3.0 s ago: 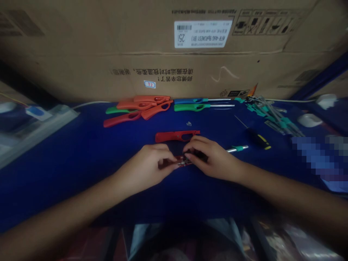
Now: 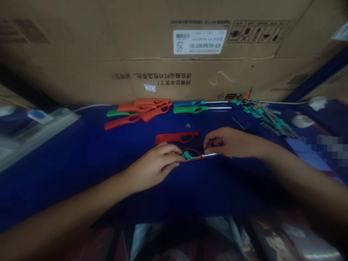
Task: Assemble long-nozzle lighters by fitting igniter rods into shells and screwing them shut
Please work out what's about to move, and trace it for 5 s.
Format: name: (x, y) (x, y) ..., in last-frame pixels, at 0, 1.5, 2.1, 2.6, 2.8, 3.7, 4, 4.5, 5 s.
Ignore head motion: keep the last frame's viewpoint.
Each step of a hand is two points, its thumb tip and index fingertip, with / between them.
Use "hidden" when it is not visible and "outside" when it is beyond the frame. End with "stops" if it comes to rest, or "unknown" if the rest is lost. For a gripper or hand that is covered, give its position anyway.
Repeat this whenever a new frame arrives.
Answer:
red lighter body with metal nozzle: (189, 156) (190, 154) (191, 154) (189, 155) (189, 156) (187, 157) (187, 157) (188, 151) (188, 147)
red lighter shell cover: (177, 138) (192, 138) (190, 133) (186, 147) (185, 147) (184, 154) (184, 154) (184, 148) (185, 145)
left hand: (178, 163)/(188, 162) (177, 158)/(183, 150) (175, 147)/(179, 134) (177, 154)/(183, 141) (175, 154)/(181, 144) (174, 161)/(178, 155) (172, 161)/(176, 153) (176, 156)/(177, 151) (175, 153)/(177, 148)
right hand: (204, 150)/(205, 151) (209, 142)/(206, 143) (205, 132)/(209, 138) (199, 137)/(201, 144) (198, 148)/(194, 140) (196, 159)/(192, 148) (196, 158)/(190, 148) (198, 152)/(195, 149) (198, 149)/(196, 145)

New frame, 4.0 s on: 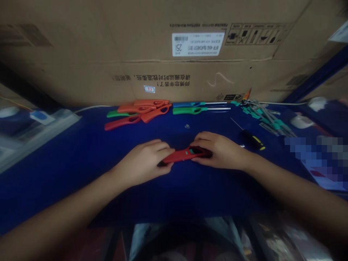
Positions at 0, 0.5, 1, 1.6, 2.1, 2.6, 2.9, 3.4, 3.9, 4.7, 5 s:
red lighter body with metal nozzle: (186, 157) (186, 152) (186, 148) (186, 156) (184, 160) (186, 154) (186, 154) (185, 151) (186, 148) (185, 144) (185, 148)
red lighter shell cover: (182, 154) (182, 149) (183, 145) (181, 156) (180, 160) (181, 153) (181, 153) (180, 149) (180, 147) (177, 145) (176, 149)
left hand: (170, 162)/(175, 154) (175, 156)/(176, 152) (173, 153)/(176, 149) (179, 152)/(176, 165) (180, 167)/(183, 160) (178, 162)/(179, 156) (175, 159)/(181, 153) (175, 156)/(177, 156) (172, 153)/(175, 151) (170, 152)/(173, 150) (174, 156)/(173, 158)
right hand: (195, 159)/(189, 149) (196, 152)/(193, 150) (197, 150)/(195, 146) (193, 165)/(185, 147) (194, 161)/(185, 155) (200, 153)/(201, 152) (195, 156)/(196, 151) (196, 151)/(195, 148) (198, 147)/(194, 139) (202, 143)/(198, 140) (198, 148)/(194, 143)

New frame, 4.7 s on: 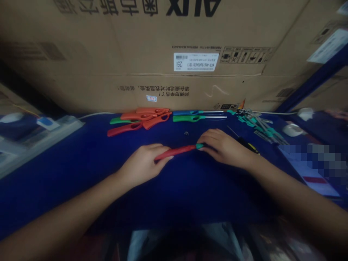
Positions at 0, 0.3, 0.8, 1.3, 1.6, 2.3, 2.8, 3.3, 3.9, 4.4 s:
red lighter body with metal nozzle: (184, 150) (184, 154) (182, 157) (184, 157) (185, 153) (184, 154) (188, 154) (189, 154) stops
red lighter shell cover: (177, 151) (176, 154) (175, 157) (178, 157) (179, 153) (177, 152) (182, 153) (183, 153) stops
black and yellow screwdriver: (247, 145) (247, 145) (247, 145) (247, 145) (247, 145) (247, 145) (243, 143) (240, 141) (223, 130) (219, 136)
left hand: (171, 157)/(173, 156) (175, 161)/(174, 163) (177, 165)/(169, 171) (175, 163)/(178, 162) (176, 161)/(179, 150) (174, 159)/(176, 149) (173, 158)/(174, 150) (172, 158)/(175, 150) (172, 160)/(179, 151) (172, 160)/(179, 151)
right hand: (200, 149)/(196, 147) (197, 154)/(193, 150) (199, 157)/(195, 156) (197, 156)/(194, 155) (201, 148)/(200, 146) (200, 151)/(200, 151) (215, 142)/(216, 139) (240, 145)/(239, 140) (220, 131)/(216, 129) (213, 137)/(207, 134)

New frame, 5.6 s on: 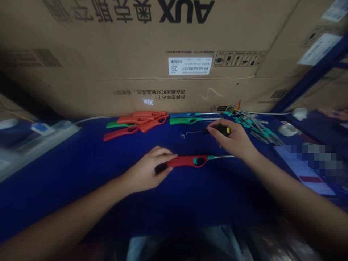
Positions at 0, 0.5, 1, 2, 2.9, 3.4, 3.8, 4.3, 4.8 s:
red lighter body with metal nozzle: (191, 162) (199, 164) (201, 166) (200, 166) (200, 166) (195, 166) stops
red lighter shell cover: (186, 161) (196, 164) (198, 166) (198, 166) (198, 166) (193, 166) stops
black and yellow screwdriver: (217, 130) (212, 133) (206, 137) (204, 141) (214, 136) (198, 149) (201, 140) (198, 147) (196, 147)
small silver screw: (186, 133) (180, 151) (180, 158) (179, 166) (193, 176) hidden hidden hidden hidden
left hand: (172, 167)/(181, 157) (184, 174)/(190, 162) (181, 171)/(182, 156) (179, 170)/(180, 171) (193, 179)/(194, 180) (193, 181)/(192, 173) (187, 178)/(190, 159) (185, 175)/(190, 162) (185, 175)/(190, 163)
right hand: (208, 129)/(208, 130) (213, 114)/(214, 128) (208, 114)/(209, 133) (203, 121)/(207, 135) (204, 154)/(218, 115) (195, 165)/(204, 134) (197, 152)/(207, 125) (195, 158)/(206, 132) (194, 159)/(202, 131)

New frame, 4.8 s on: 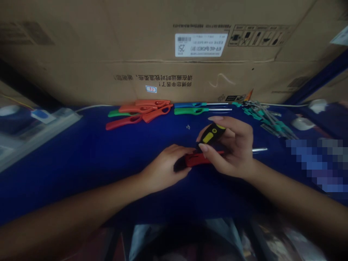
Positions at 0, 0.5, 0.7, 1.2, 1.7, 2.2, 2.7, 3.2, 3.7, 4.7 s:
black and yellow screwdriver: (209, 137) (211, 135) (208, 131) (205, 128) (205, 137) (209, 136) (215, 139) (210, 142) (208, 136) (214, 138)
right hand: (202, 151)/(216, 119) (199, 149)/(211, 114) (202, 146)/(205, 111) (205, 136)/(201, 106) (201, 149)/(200, 114) (202, 145)/(204, 115) (207, 139)/(205, 120) (216, 139)/(206, 120) (216, 134)/(204, 114) (204, 143)/(203, 120)

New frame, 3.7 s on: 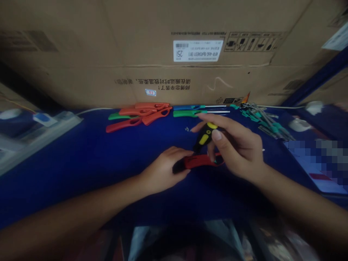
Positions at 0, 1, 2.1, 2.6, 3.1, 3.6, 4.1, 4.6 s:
black and yellow screwdriver: (204, 138) (211, 140) (211, 142) (207, 140) (203, 140) (209, 140) (210, 141) (206, 139)
right hand: (213, 136)/(201, 117) (202, 145)/(199, 122) (206, 147)/(199, 129) (211, 139)/(199, 119) (208, 144)/(196, 122) (204, 145)/(201, 129) (203, 146)/(200, 126) (209, 142)/(199, 120)

